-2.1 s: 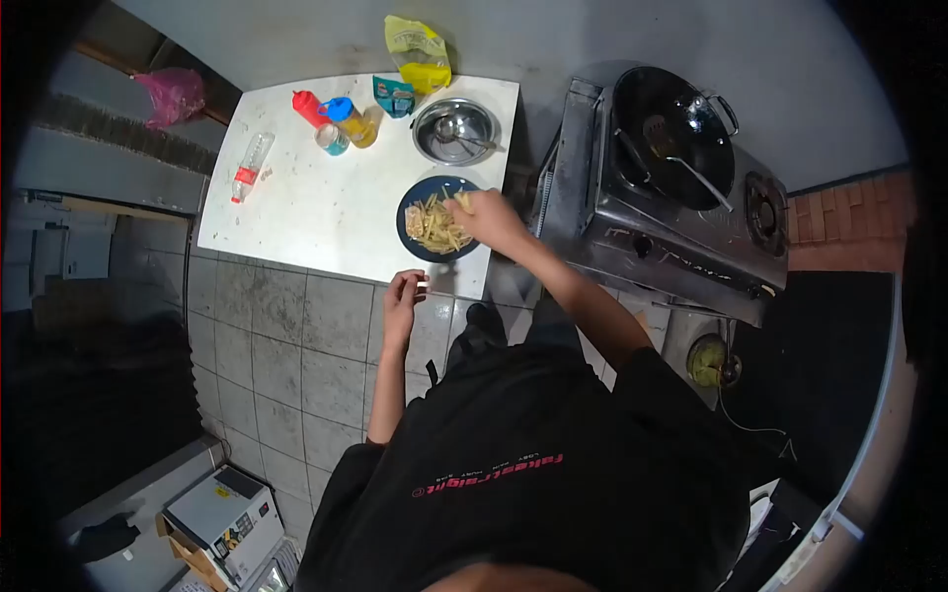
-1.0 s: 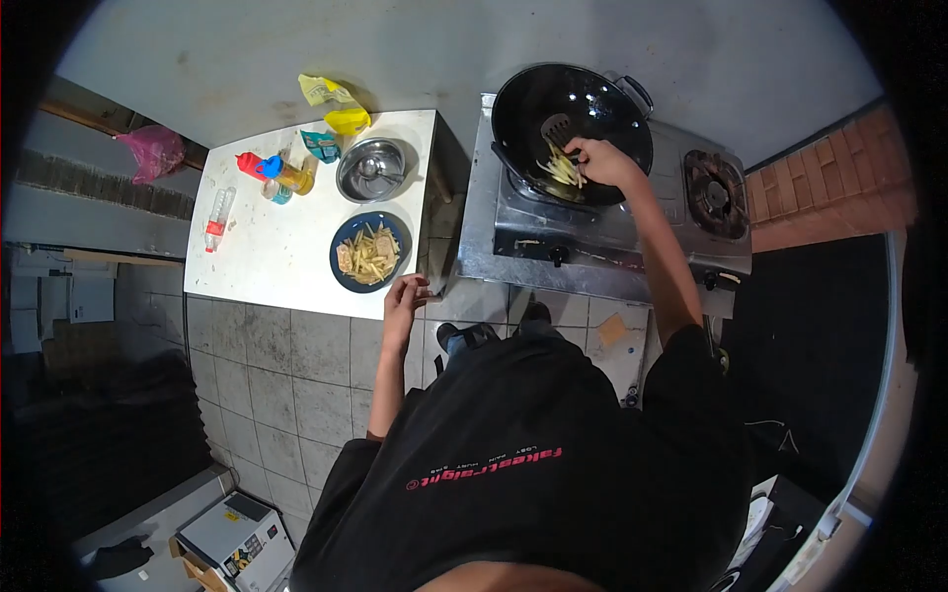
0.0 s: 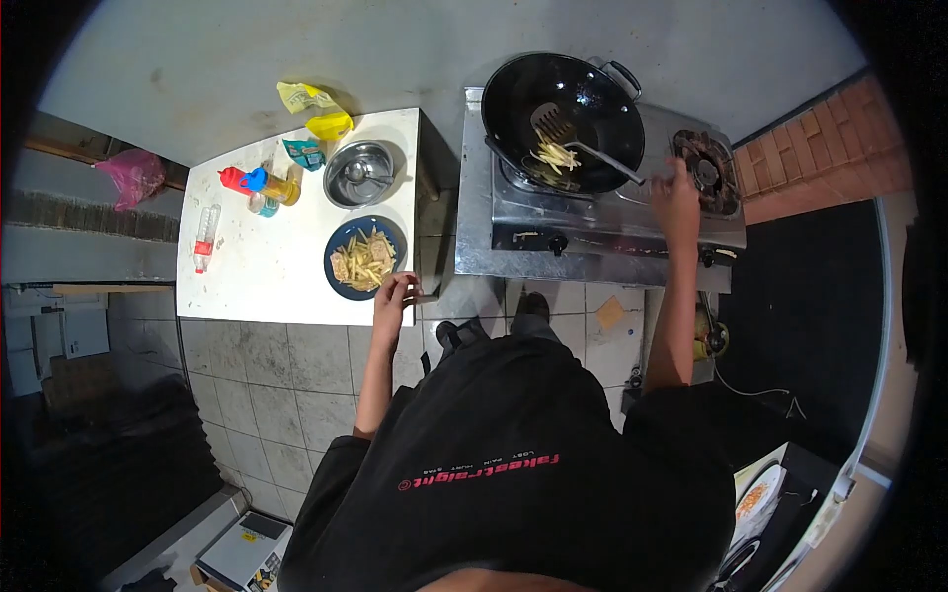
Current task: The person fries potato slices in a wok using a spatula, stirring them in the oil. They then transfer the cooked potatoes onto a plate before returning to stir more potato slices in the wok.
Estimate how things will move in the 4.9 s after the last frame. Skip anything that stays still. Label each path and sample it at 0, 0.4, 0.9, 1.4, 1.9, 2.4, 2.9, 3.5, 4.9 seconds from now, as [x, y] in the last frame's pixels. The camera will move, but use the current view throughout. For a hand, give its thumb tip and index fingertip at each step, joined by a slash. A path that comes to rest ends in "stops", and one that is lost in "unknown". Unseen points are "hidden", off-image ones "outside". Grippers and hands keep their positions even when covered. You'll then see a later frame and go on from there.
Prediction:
handful of potato strips: [555, 155] [555, 155] [555, 155] [555, 155] [556, 146] [560, 142] [558, 137] stops
slotted metal spatula: [585, 148] [584, 147] [577, 129] [592, 132] [579, 169] [609, 136] [613, 125] [584, 165] [599, 151]
left hand: [404, 276]/[415, 276] [407, 270]/[420, 271] [415, 276]/[426, 274] [420, 272]/[430, 270] [416, 267]/[427, 266] [417, 256]/[429, 255] [411, 267]/[421, 265] [404, 274]/[415, 272] [403, 276]/[414, 276]
right hand: [658, 171]/[669, 163] [639, 171]/[642, 168] [606, 120]/[604, 119] [612, 150]/[605, 137] [606, 208]/[590, 192] [624, 169]/[614, 155] [629, 159]/[624, 145] [604, 209]/[592, 195] [618, 145]/[621, 151]

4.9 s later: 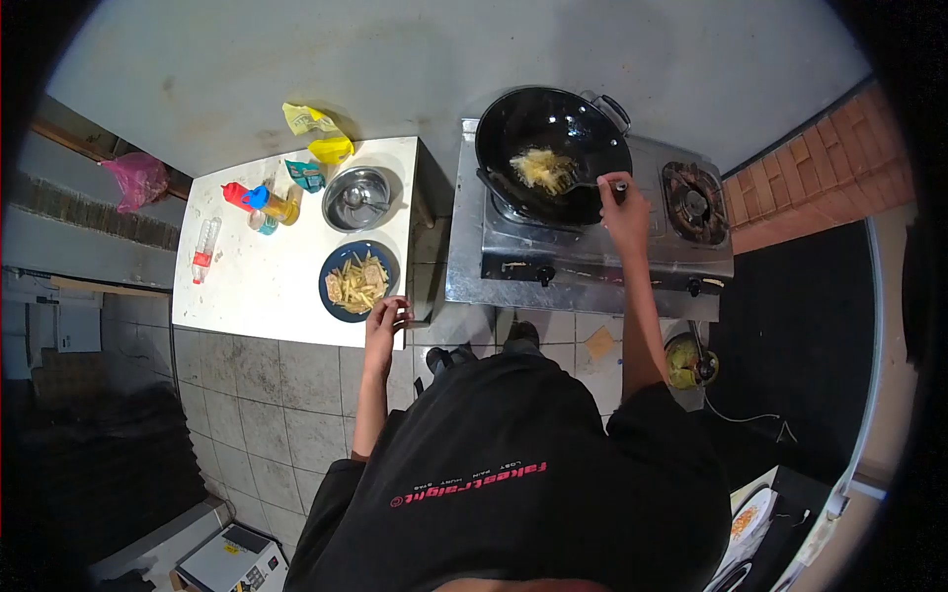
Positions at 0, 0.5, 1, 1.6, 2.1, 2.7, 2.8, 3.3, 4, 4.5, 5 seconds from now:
slotted metal spatula: [585, 185] [599, 172] [594, 166] [551, 192] [615, 185] [594, 174] [577, 182] [569, 184] [591, 160] [563, 179] [557, 207]
right hand: [603, 179]/[607, 184] [608, 178]/[611, 176] [595, 198]/[597, 187] [559, 236]/[548, 218] [635, 198]/[632, 193] [603, 198]/[600, 190] [584, 207]/[581, 199] [579, 227]/[572, 215] [594, 181]/[589, 173] [572, 223]/[569, 212] [574, 264]/[557, 244]

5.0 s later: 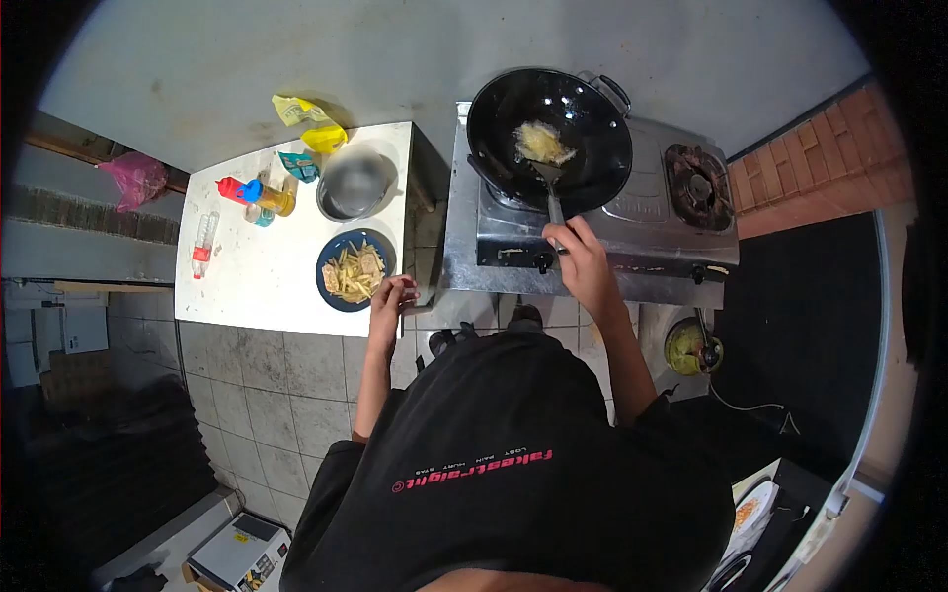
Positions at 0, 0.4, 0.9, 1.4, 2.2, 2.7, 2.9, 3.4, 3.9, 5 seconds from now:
slotted metal spatula: [551, 194] [557, 190] [561, 193] [562, 197] [562, 197] [562, 197] [561, 193] [573, 166] [588, 129] [599, 131]
left hand: [399, 280]/[410, 278] [402, 281]/[414, 280] [406, 280]/[417, 281] [414, 270]/[425, 271] [423, 283]/[432, 282] [464, 286]/[472, 283] [476, 292]/[485, 288] [447, 281]/[455, 277] [418, 271]/[427, 268] [454, 239]/[462, 236]
right hand: [569, 254]/[550, 233] [574, 253]/[559, 234] [582, 265]/[574, 230] [619, 356]/[633, 344] [570, 369]/[564, 364] [590, 261]/[572, 232] [584, 262]/[561, 238] [579, 215]/[581, 197] [605, 153]/[607, 142] [629, 111]/[624, 118]

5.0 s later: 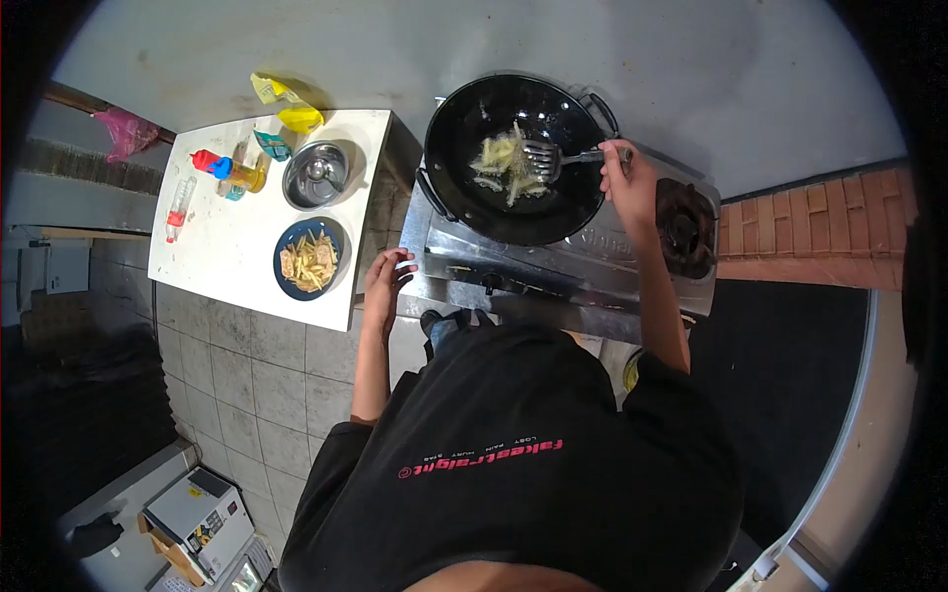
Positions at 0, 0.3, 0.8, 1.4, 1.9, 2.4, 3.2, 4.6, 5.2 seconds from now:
slotted metal spatula: [572, 158] [575, 162] [592, 159] [579, 174] [585, 156] [546, 146] [572, 148] [597, 155] [591, 143]
left hand: [395, 254]/[406, 250] [395, 247]/[407, 243] [384, 239]/[396, 236] [381, 238]/[393, 235] [383, 242]/[395, 238] [383, 239]/[395, 236] [385, 236]/[397, 233] [384, 242]/[397, 240] [380, 245]/[392, 243]
right hand: [607, 145]/[601, 151] [609, 147]/[607, 155] [637, 154]/[632, 158] [608, 169]/[610, 170] [595, 161]/[602, 151] [595, 145]/[586, 143] [591, 191]/[589, 172] [620, 193]/[616, 173] [594, 119]/[606, 116]

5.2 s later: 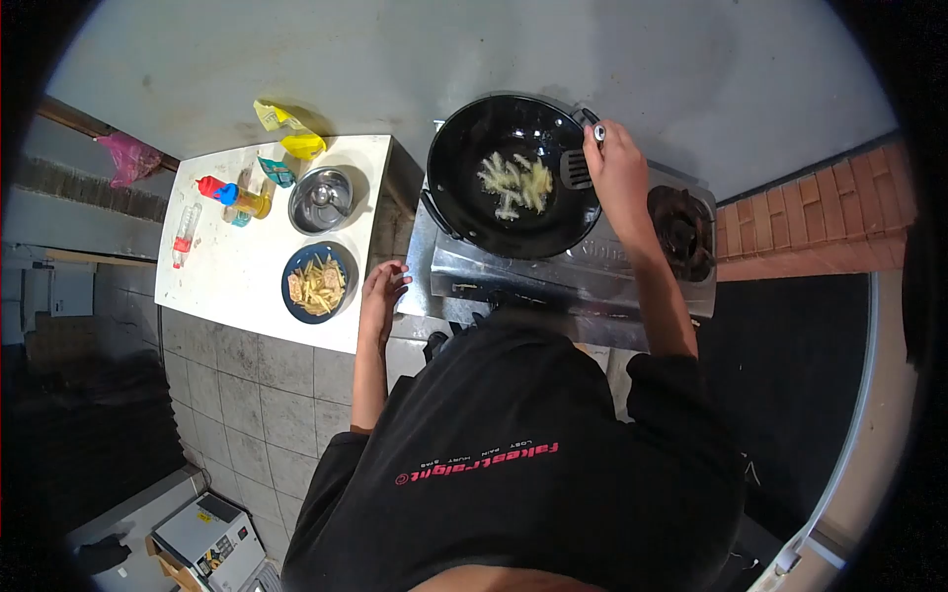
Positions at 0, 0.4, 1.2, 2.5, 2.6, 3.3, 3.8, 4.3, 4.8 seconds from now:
slotted metal spatula: [585, 157] [564, 160] [563, 161] [546, 188] [546, 182] [538, 179] [579, 173] [546, 189] [552, 169]
right hand: [586, 132]/[598, 130] [578, 126]/[588, 133] [575, 165]/[575, 168] [563, 180]/[562, 194] [565, 178]/[564, 190] [549, 198]/[555, 197] [588, 176]/[592, 183] [557, 187]/[559, 197] [564, 174]/[565, 180]

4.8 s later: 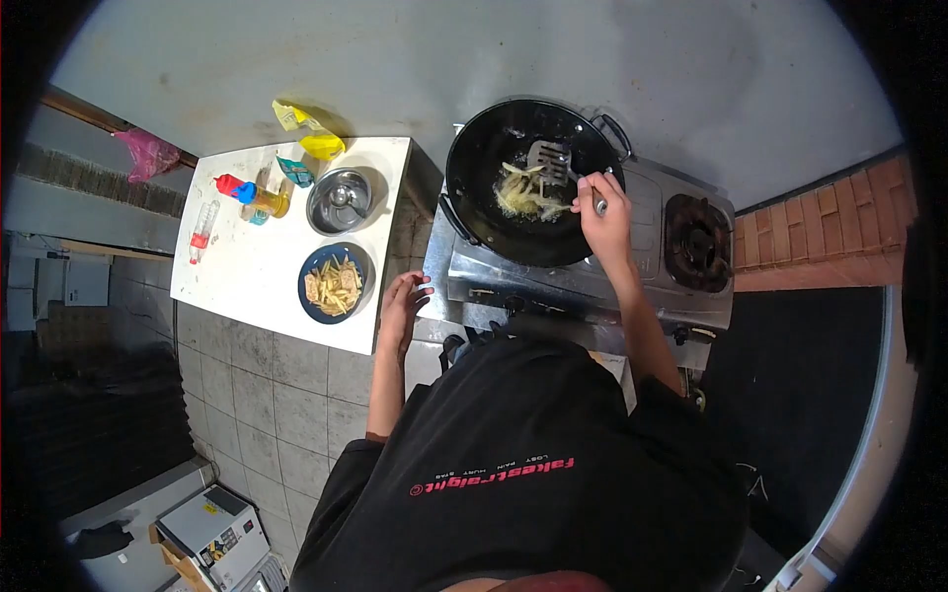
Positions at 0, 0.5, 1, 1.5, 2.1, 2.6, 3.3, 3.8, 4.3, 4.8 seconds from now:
handful of potato strips: [526, 191] [524, 191] [531, 190] [523, 192] [510, 194] [522, 193] [544, 191] [547, 192] [534, 197] [536, 201]
slotted metal spatula: [572, 176] [580, 174] [606, 179] [563, 202] [547, 206] [567, 180] [597, 182] [588, 195] [571, 206] [556, 196]
left hand: [409, 278]/[421, 273] [409, 274]/[423, 270] [408, 277]/[420, 273] [407, 277]/[419, 273] [373, 282]/[385, 282] [391, 266]/[403, 264] [469, 270]/[452, 237] [482, 261]/[458, 227] [490, 265]/[470, 230] [487, 268]/[470, 235]
right hand: [583, 181]/[584, 188] [579, 195]/[584, 197] [614, 180]/[617, 189] [579, 194]/[579, 203] [550, 231]/[552, 230] [579, 238]/[575, 229] [607, 190]/[608, 192] [592, 198]/[596, 211] [583, 212]/[586, 221] [563, 245]/[570, 245]

